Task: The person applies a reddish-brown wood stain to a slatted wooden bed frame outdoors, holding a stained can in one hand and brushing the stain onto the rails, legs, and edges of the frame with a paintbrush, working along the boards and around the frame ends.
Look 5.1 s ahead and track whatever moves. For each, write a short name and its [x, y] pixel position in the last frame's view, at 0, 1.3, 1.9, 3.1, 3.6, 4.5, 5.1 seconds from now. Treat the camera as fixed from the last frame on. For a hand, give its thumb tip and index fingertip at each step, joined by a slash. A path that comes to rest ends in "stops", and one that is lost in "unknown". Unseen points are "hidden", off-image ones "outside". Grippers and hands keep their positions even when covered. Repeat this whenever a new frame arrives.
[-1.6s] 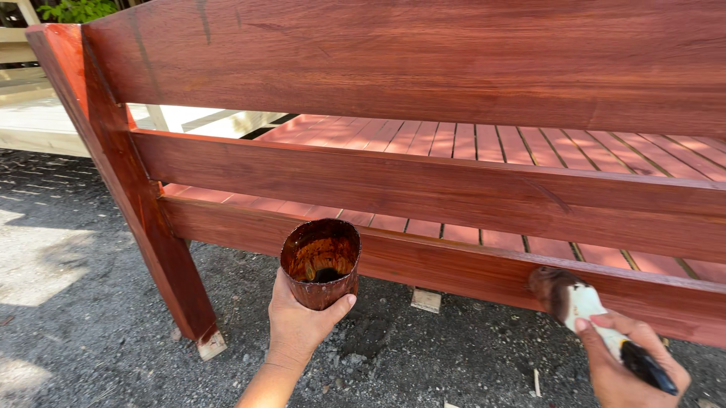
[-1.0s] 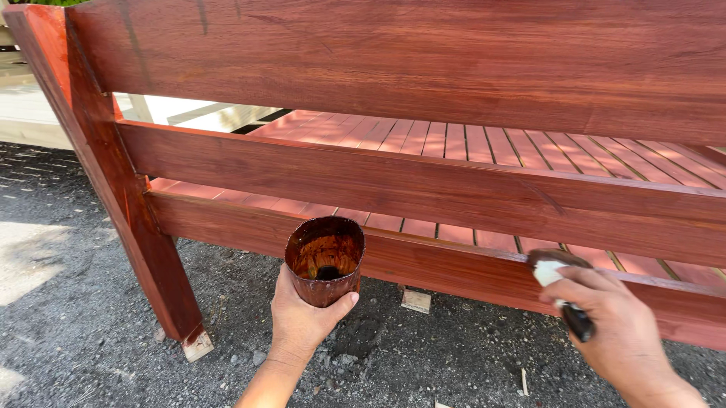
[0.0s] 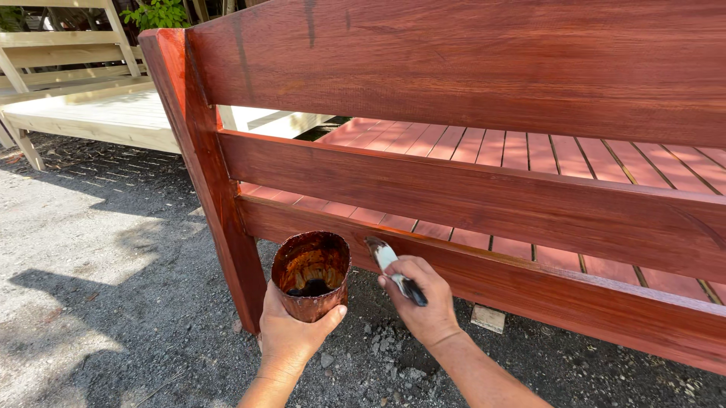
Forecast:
small stain-coated can: [311, 275] outside outside outside outside outside outside
paintbrush with white and black handle: [392, 267] outside outside outside outside outside outside
left hand: [342, 308]/[296, 270] outside outside outside outside outside outside
right hand: [382, 282]/[390, 271] outside outside outside outside outside outside

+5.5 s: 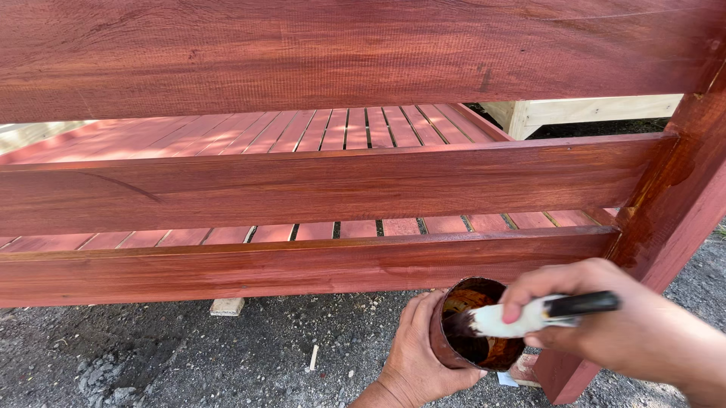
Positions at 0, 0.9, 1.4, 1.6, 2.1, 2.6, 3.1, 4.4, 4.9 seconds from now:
small stain-coated can: [478, 324] [471, 322] [465, 321] [463, 318] [453, 313] [450, 311] [409, 293] [320, 261] [356, 266]
paintbrush with white and black handle: [520, 317] [564, 300] [642, 299] [613, 291] [608, 317] [589, 333] [534, 296] [526, 316] [515, 306]
left hand: [478, 377]/[442, 292] [480, 374]/[455, 300] [475, 371]/[449, 299] [474, 369]/[448, 298] [466, 363]/[439, 293] [464, 362]/[439, 292] [424, 346]/[393, 274] [343, 306]/[307, 250] [381, 313]/[343, 251]
right hand: [536, 344]/[520, 322] [570, 313]/[571, 294] [632, 312]/[642, 311] [595, 304]/[603, 303] [590, 324]/[601, 324] [573, 348]/[582, 341] [517, 303]/[528, 300] [516, 327]/[522, 324] [499, 316]/[507, 314]

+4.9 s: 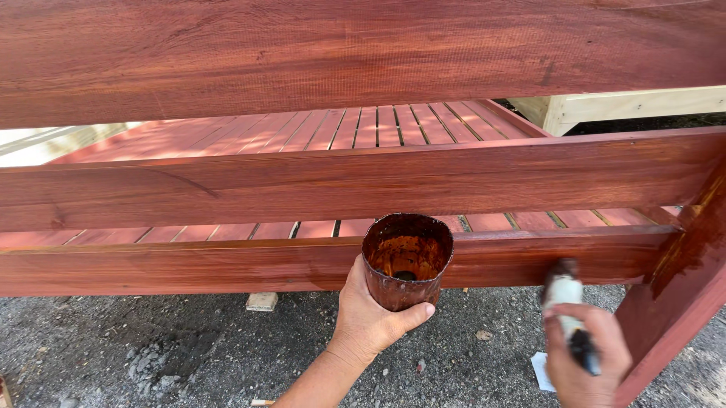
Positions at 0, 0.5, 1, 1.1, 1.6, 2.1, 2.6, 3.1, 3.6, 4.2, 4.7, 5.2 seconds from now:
small stain-coated can: [406, 262] [457, 264] [469, 264] [464, 265] [464, 267] [433, 261] [412, 263] [267, 258] [54, 265] [137, 262] [263, 253] [219, 253]
paintbrush with white and black handle: [566, 307] [645, 318] [653, 317] [643, 328] [613, 319] [547, 314] [642, 328] [461, 276] [148, 305] [356, 299] [597, 292] [537, 294]
left hand: [433, 309]/[391, 247] [483, 314]/[437, 250] [495, 314]/[450, 252] [491, 313]/[442, 252] [492, 318]/[444, 254] [459, 306]/[418, 251] [439, 308]/[396, 250] [290, 295]/[258, 241] [93, 298]/[48, 254] [172, 294]/[128, 250] [291, 288]/[252, 246] [251, 285]/[209, 241]
right hand: [549, 317]/[559, 315] [628, 327]/[640, 331] [629, 331]/[644, 337] [617, 340]/[630, 348] [592, 331]/[605, 330] [526, 320]/[542, 318] [641, 332]/[647, 335] [442, 295]/[447, 286] [140, 337]/[125, 319] [355, 321]/[354, 315] [564, 303]/[575, 299] [510, 302]/[528, 301]

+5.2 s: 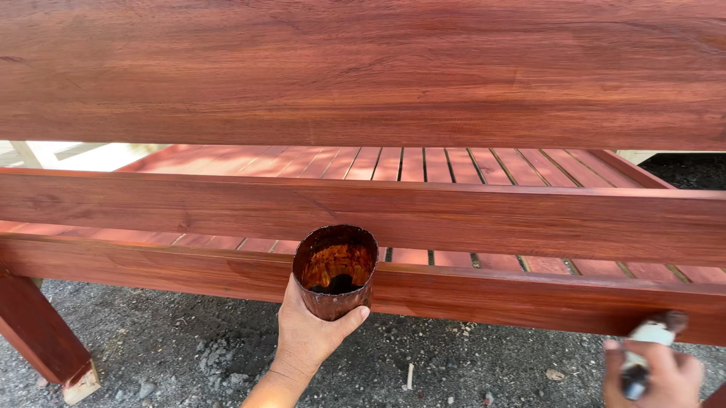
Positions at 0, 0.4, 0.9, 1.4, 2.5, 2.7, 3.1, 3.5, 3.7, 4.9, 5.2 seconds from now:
small stain-coated can: [335, 272] [243, 276] [164, 281] [298, 276] [352, 266] [266, 271] [35, 281] outside outside [87, 253] [106, 257]
paintbrush with white and black handle: [648, 346] [412, 333] [236, 346] [450, 350] hidden hidden [283, 295] [73, 281] [8, 278] [282, 306] [407, 319]
left hand: [366, 307]/[323, 258] [275, 310]/[237, 262] [200, 315]/[159, 277] [332, 312]/[291, 263] [381, 303]/[334, 254] [292, 307]/[247, 262] [65, 308]/[25, 270] outside outside [107, 288]/[68, 246] [125, 292]/[90, 248]
right hand: [614, 349]/[635, 351] [383, 342]/[397, 336] [236, 361]/[241, 341] [446, 371]/[446, 362] unknown

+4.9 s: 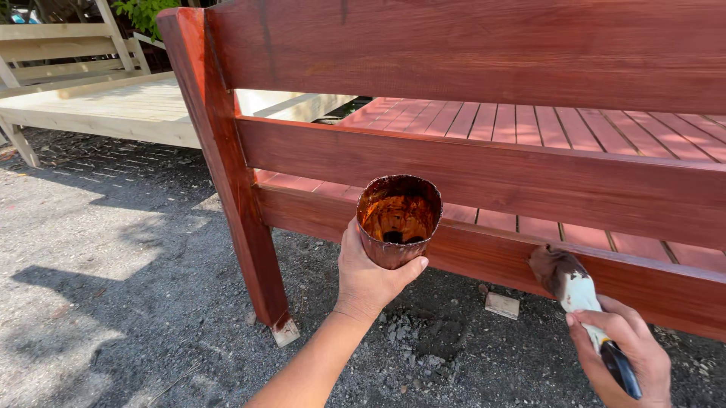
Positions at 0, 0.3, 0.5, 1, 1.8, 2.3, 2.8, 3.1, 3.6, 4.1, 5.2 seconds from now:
small stain-coated can: [398, 221] [417, 227] [379, 228] [265, 223] [265, 208] [459, 219] outside outside outside outside outside
paintbrush with white and black handle: [584, 309] outside [702, 359] [378, 280] [315, 254] [512, 298] outside outside outside outside outside
left hand: [423, 261]/[375, 211] [442, 267]/[395, 216] [404, 265]/[362, 219] [292, 253]/[251, 218] [293, 237]/[253, 201] [492, 262]/[439, 213] outside outside outside outside outside
right hand: [569, 329]/[577, 317] [679, 348]/[694, 346] [643, 334]/[659, 335] [360, 290]/[366, 284] [309, 267]/[309, 257] [506, 319]/[510, 307] outside outside outside unknown

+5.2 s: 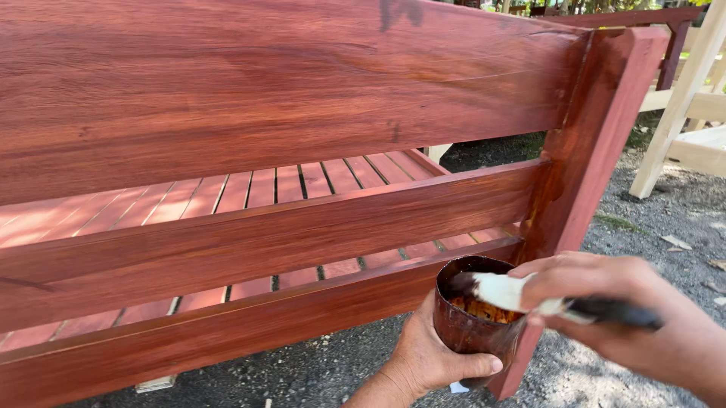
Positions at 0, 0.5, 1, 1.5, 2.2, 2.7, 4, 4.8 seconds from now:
small stain-coated can: [480, 312] [562, 289] [501, 262] [528, 221] [530, 180] [546, 157] [498, 192] [503, 204]
paintbrush with white and black handle: [531, 297] [698, 206] [568, 243] [622, 189] [699, 55] [658, 24] [585, 191] [688, 114]
left hand: [499, 366]/[473, 289] [593, 329]/[542, 264] [537, 301]/[475, 250] [559, 264]/[495, 210] [570, 206]/[506, 157] [579, 198]/[516, 149] [535, 230]/[468, 185] [539, 243]/[475, 200]
right hand: [551, 317]/[536, 298] [720, 211]/outside [576, 281]/[570, 269] [641, 224]/[635, 210] [689, 80]/[696, 65] [665, 47]/[667, 33] [596, 235]/[592, 222] [689, 155]/[690, 139]

